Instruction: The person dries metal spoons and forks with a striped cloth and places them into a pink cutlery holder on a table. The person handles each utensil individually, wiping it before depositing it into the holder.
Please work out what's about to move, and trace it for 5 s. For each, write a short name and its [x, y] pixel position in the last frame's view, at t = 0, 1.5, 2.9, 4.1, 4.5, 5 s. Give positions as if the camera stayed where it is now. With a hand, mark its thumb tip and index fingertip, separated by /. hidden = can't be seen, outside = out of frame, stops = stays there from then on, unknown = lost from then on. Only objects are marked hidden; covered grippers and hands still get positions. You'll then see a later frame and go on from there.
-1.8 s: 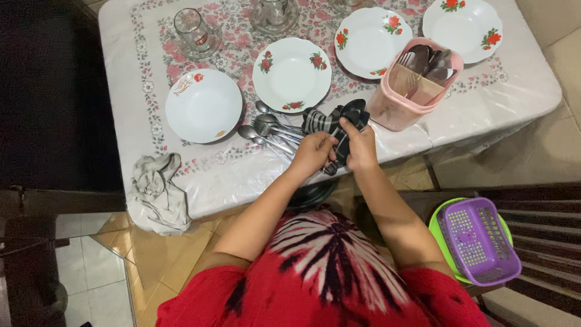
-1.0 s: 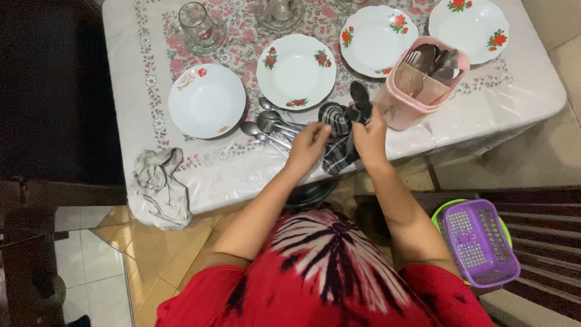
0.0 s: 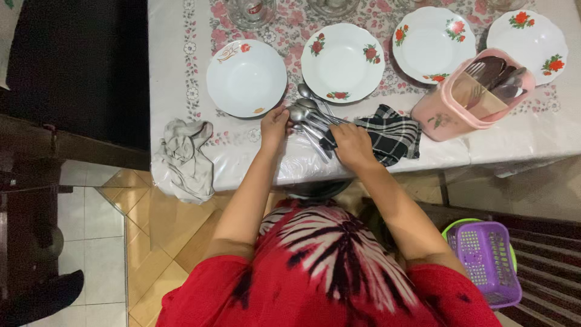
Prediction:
black and white striped cloth: [387, 136] [450, 140] [476, 146] [417, 117] [397, 126] [401, 123]
metal spoon: hidden hidden [537, 91] [403, 94] [399, 105] [396, 117]
left hand: [288, 109]/[288, 106] [438, 116]/[443, 108] [538, 83]/[537, 75] [402, 81]/[404, 77] [393, 119]/[389, 113] [388, 127]/[383, 125]
right hand: [338, 145]/[331, 126] [506, 132]/[507, 126] [531, 135]/[531, 127] [443, 111]/[441, 91] [418, 103]/[425, 102] [430, 98]/[435, 91]

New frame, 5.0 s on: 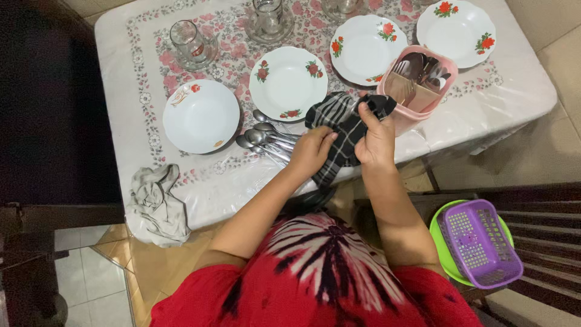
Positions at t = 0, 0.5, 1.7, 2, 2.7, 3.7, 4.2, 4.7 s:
right hand: [363, 102]/[366, 95] [367, 100]/[373, 88] [366, 106]/[368, 95] [375, 103]/[376, 91] [368, 103]/[368, 94] [371, 102]/[369, 95] [366, 107]/[364, 98] [356, 113]/[359, 103]

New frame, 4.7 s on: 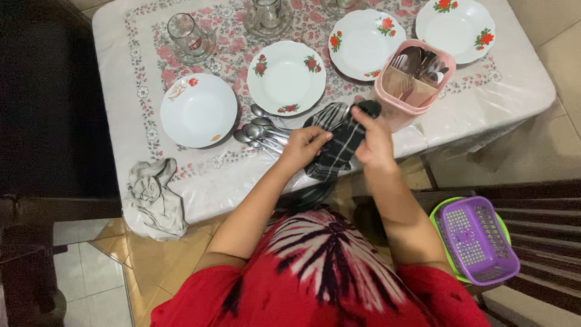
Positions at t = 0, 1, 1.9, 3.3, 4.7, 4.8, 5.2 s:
right hand: [356, 111]/[359, 101] [353, 112]/[359, 106] [365, 102]/[364, 97] [349, 114]/[355, 104] [362, 105]/[363, 97] [353, 111]/[355, 106] [362, 104]/[364, 98]

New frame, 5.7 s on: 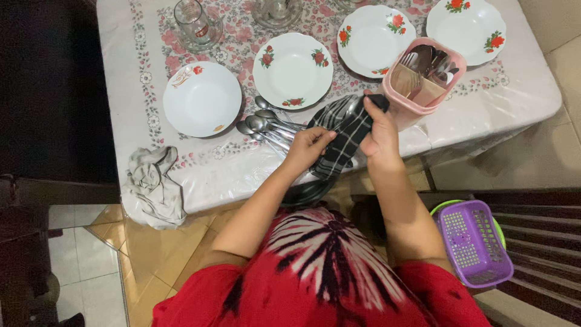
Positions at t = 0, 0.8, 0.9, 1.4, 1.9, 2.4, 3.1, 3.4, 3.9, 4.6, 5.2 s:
black and white striped cloth: [343, 133] [327, 159] [325, 159] [332, 154] [333, 157] [335, 144] [409, 133] [440, 131] [448, 129] [430, 127] [349, 127]
metal spoon: [340, 122] [304, 134] [295, 134] [276, 135] [276, 136] hidden hidden hidden hidden hidden hidden
metal spoon: hidden hidden hidden hidden hidden hidden hidden hidden [473, 72] [411, 48] [339, 113]
left hand: [334, 135]/[333, 142] [294, 131]/[295, 130] [281, 130]/[281, 131] [246, 142]/[243, 138] [242, 143]/[236, 138] [259, 144]/[248, 134] [383, 107]/[384, 98] [445, 74]/[456, 61] [466, 68]/[475, 59] [407, 9]/outside [346, 104]/[349, 96]
right hand: [367, 99]/[366, 91] [311, 149]/[305, 142] [308, 150]/[300, 141] [296, 155]/[296, 142] [316, 140]/[321, 131] [342, 118]/[344, 112] [458, 123]/[459, 117] [485, 115]/[484, 108] [487, 109]/[484, 103] [463, 110]/[453, 102] [349, 115]/[353, 97]

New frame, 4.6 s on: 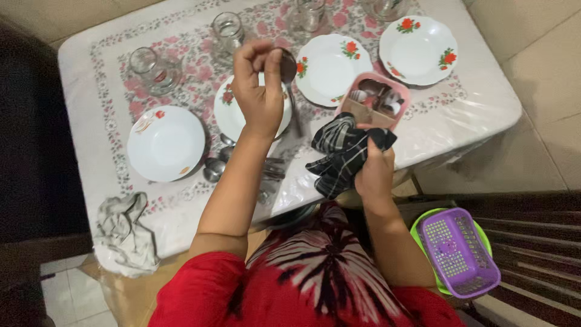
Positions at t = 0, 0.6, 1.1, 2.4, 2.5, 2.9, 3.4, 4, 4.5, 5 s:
black and white striped cloth: [345, 154] [272, 161] [279, 148] [280, 152] [274, 153] [277, 149] [288, 139] [292, 139] [291, 134] [298, 134]
metal spoon: [291, 89] [259, 149] [278, 164] [272, 160] [269, 159] [271, 154] [286, 144] [295, 136] [293, 130] [296, 129]
left hand: [276, 55]/[270, 47] [264, 139]/[265, 132] [274, 170]/[279, 170] [265, 168]/[270, 170] [264, 166]/[268, 167] [267, 159]/[271, 161] [280, 150]/[285, 150] [292, 142]/[295, 144] [290, 137]/[294, 139] [293, 137]/[294, 136]
right hand: [372, 134]/[361, 128] [269, 150]/[271, 131] [289, 135]/[296, 128] [287, 142]/[292, 134] [280, 147]/[285, 136] [285, 138]/[294, 132] [297, 128]/[303, 121] [302, 120]/[308, 115] [299, 116]/[307, 110] [308, 113]/[311, 103]

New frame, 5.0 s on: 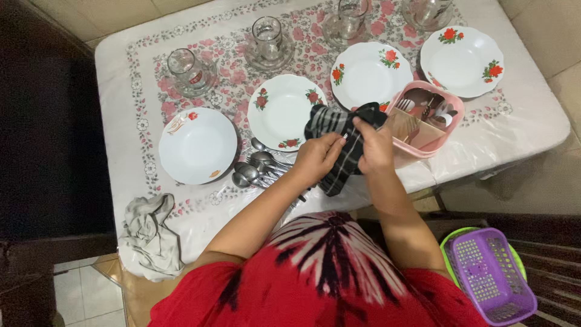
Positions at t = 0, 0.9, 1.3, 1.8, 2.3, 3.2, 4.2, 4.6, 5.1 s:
black and white striped cloth: [343, 140] [339, 133] [344, 126] [343, 127] [340, 128] [340, 124] [341, 149] [334, 147] [335, 147]
metal spoon: [345, 135] [340, 132] [341, 130] [337, 131] [337, 131] [337, 129] [310, 139] [277, 143] [277, 157]
left hand: [342, 142]/[341, 142] [340, 135]/[336, 139] [338, 137]/[336, 140] [336, 137]/[334, 139] [335, 136]/[333, 139] [334, 137]/[334, 138] [294, 125]/[300, 128] [252, 133]/[256, 132] [263, 155]/[254, 145]
right hand: [355, 120]/[359, 110] [349, 117]/[355, 104] [361, 104]/[366, 94] [358, 101]/[365, 92] [356, 103]/[363, 93] [357, 98]/[361, 91] [319, 154]/[310, 121] [310, 168]/[297, 146] [307, 173]/[295, 155]

